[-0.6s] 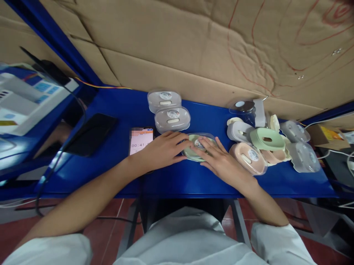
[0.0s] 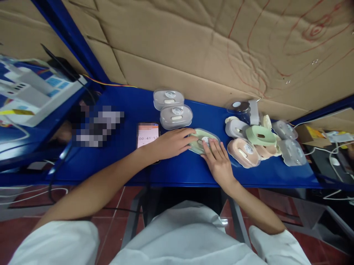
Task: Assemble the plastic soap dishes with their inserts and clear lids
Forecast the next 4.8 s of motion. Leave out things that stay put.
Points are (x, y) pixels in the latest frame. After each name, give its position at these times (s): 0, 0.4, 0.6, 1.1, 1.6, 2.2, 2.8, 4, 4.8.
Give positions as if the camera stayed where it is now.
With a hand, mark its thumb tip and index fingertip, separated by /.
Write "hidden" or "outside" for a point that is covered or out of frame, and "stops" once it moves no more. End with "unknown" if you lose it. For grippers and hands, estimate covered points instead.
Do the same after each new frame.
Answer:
green soap dish with insert: (203, 141) (208, 133) (209, 120) (200, 111) (198, 108) stops
clear lid with round sticker: (205, 140) (210, 131) (210, 119) (201, 110) (198, 106) stops
clear lid with round sticker: (238, 107) (238, 107) (238, 107) (238, 107) (237, 106) (222, 108) (201, 141) stops
pale gray soap dish part: (237, 127) (237, 127) (237, 127) (237, 127) (237, 127) (237, 127) (237, 127) (225, 124) (222, 126)
left hand: (191, 145)/(197, 140) (190, 145)/(197, 138) (187, 137)/(192, 131) (185, 135)/(188, 129) (185, 136)/(187, 131) (185, 136)/(187, 132) (188, 152)/(194, 146) (188, 151)/(192, 146) (187, 150)/(191, 146)
right hand: (204, 156)/(205, 142) (213, 145)/(210, 130) (216, 134)/(212, 118) (211, 123)/(208, 109) (237, 107)/(243, 100) (230, 109)/(231, 106) (216, 141)/(215, 129) (216, 133)/(217, 119) (214, 135)/(212, 121)

